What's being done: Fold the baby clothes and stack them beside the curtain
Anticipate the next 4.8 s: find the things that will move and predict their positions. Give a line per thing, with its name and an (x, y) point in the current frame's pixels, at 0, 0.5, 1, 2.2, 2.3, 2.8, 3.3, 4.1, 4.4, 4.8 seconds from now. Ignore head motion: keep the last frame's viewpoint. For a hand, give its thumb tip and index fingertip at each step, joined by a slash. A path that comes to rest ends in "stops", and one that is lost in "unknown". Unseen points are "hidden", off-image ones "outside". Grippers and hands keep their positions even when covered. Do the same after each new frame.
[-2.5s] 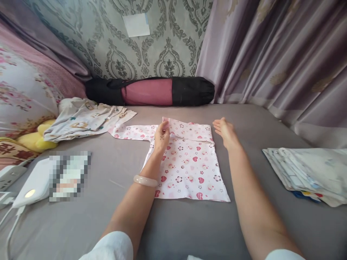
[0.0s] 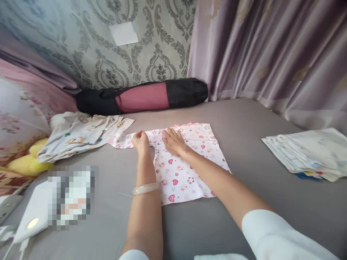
right hand: (162, 138)/(163, 131) (158, 137)/(160, 130) (153, 139)/(157, 131) unknown

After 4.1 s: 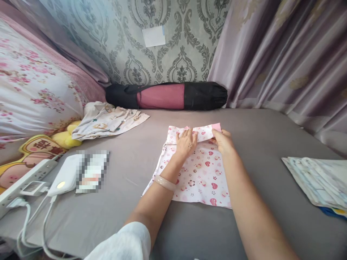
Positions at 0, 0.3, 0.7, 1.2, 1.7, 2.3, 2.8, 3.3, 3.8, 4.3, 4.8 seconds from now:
left hand: (195, 135)/(193, 129) (179, 137)/(176, 130) (176, 136)/(175, 129) (190, 140)/(193, 132) (183, 135)/(179, 130) (179, 132)/(172, 129) (190, 138)/(189, 132) (187, 135)/(184, 130) (184, 134)/(178, 129) (180, 134)/(174, 130) (179, 134)/(172, 130)
right hand: (211, 131)/(211, 130) (213, 135)/(213, 133) (220, 138)/(220, 136) (195, 138)/(192, 132) (196, 138)/(200, 132) (210, 136)/(216, 132) (193, 139)/(193, 133) (197, 137)/(199, 131) (201, 136)/(204, 131) (208, 136)/(212, 132) (213, 137)/(218, 133)

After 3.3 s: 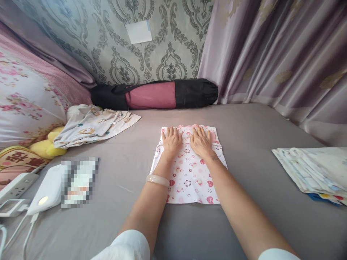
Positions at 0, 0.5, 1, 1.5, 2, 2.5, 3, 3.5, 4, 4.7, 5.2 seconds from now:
left hand: (181, 134)/(177, 129) (177, 133)/(171, 129) (173, 133)/(167, 130) (172, 133)/(165, 130) (181, 146)/(178, 136) (184, 177)/(183, 158) (173, 184)/(176, 168) (150, 178)/(149, 168) (153, 181)/(149, 170) (147, 187)/(146, 184) (134, 151)/(148, 154)
right hand: (191, 135)/(193, 129) (195, 134)/(197, 128) (201, 134)/(205, 129) (207, 134)/(212, 130) (199, 146)/(200, 136) (191, 166)/(190, 152) (192, 223)/(176, 204) (230, 176)/(221, 173) (231, 178)/(226, 173) (238, 193)/(232, 187) (240, 165)/(233, 159)

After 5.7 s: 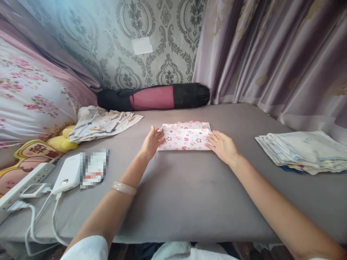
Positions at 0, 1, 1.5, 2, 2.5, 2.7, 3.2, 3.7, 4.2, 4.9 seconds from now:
left hand: (153, 126)/(161, 127) (159, 118)/(163, 120) (170, 123)/(164, 121) (185, 130)/(184, 124) (184, 131)/(182, 126) (179, 129)/(175, 124) (169, 129)/(163, 125) (179, 128)/(177, 122) (183, 131)/(184, 126) (183, 130)/(179, 126)
right hand: (216, 131)/(212, 129) (208, 119)/(204, 120) (206, 122)/(204, 120) (186, 131)/(184, 125) (186, 131)/(188, 125) (190, 130)/(193, 124) (201, 128)/(208, 124) (191, 127)/(191, 122) (186, 130)/(185, 125) (188, 130)/(189, 124)

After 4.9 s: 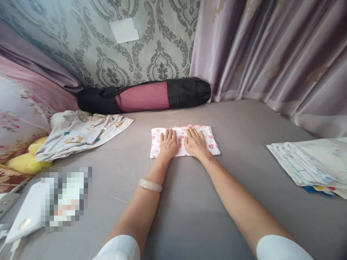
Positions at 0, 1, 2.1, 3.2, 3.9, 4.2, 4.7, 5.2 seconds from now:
left hand: (179, 138)/(175, 131) (170, 135)/(162, 131) (162, 134)/(156, 131) (175, 137)/(170, 130) (159, 132)/(157, 129) (154, 132)/(154, 130) (149, 132)/(152, 130) (143, 131)/(145, 128)
right hand: (186, 137)/(186, 129) (193, 135)/(197, 128) (203, 132)/(209, 128) (191, 136)/(194, 129) (183, 140)/(185, 131) (179, 139)/(182, 131) (172, 138)/(175, 130) (163, 138)/(167, 131)

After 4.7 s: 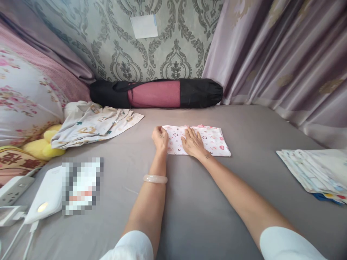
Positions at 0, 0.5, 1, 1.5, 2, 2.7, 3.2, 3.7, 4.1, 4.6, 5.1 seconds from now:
white baby shirt with pink heart print: (194, 141) (194, 141) (194, 141) (194, 141) (194, 141) (194, 141) (194, 141) (194, 142) (193, 141) (197, 138) (206, 138)
left hand: (161, 129)/(164, 127) (155, 127)/(156, 125) (148, 126)/(149, 122) (169, 128)/(172, 124) (182, 134)/(180, 129) (182, 134)/(179, 129) (179, 131)/(179, 131) (178, 132)/(177, 130) (178, 131)/(177, 129) (178, 124)/(177, 123) (176, 133)/(179, 130)
right hand: (183, 137)/(186, 129) (174, 136)/(178, 129) (162, 135)/(163, 129) (176, 133)/(178, 126) (190, 136)/(193, 128) (207, 136)/(211, 130) (213, 132)/(212, 134) (213, 132)/(213, 129) (214, 132)/(213, 128) (226, 124)/(222, 120) (238, 135)/(230, 133)

